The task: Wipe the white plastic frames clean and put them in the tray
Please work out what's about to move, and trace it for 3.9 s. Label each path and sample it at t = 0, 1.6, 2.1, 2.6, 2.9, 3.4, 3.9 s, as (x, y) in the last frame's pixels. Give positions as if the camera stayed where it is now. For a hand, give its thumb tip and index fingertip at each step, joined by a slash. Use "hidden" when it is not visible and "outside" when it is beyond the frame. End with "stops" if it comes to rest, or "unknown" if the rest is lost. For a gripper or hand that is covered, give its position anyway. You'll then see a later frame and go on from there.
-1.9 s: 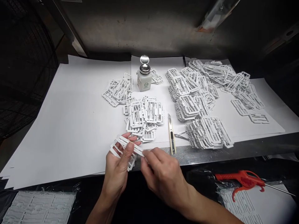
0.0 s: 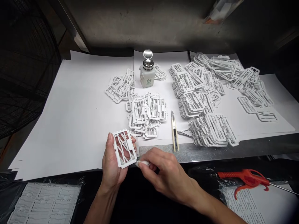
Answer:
small white wiping cloth: (143, 164) (235, 183) (218, 178) (197, 172) (177, 166) (172, 159) (168, 131)
white plastic frames bunch: hidden hidden (109, 86) (113, 86) (104, 104) (114, 121) (140, 146)
right hand: (143, 162)/(140, 164) (239, 173)/(229, 174) unknown

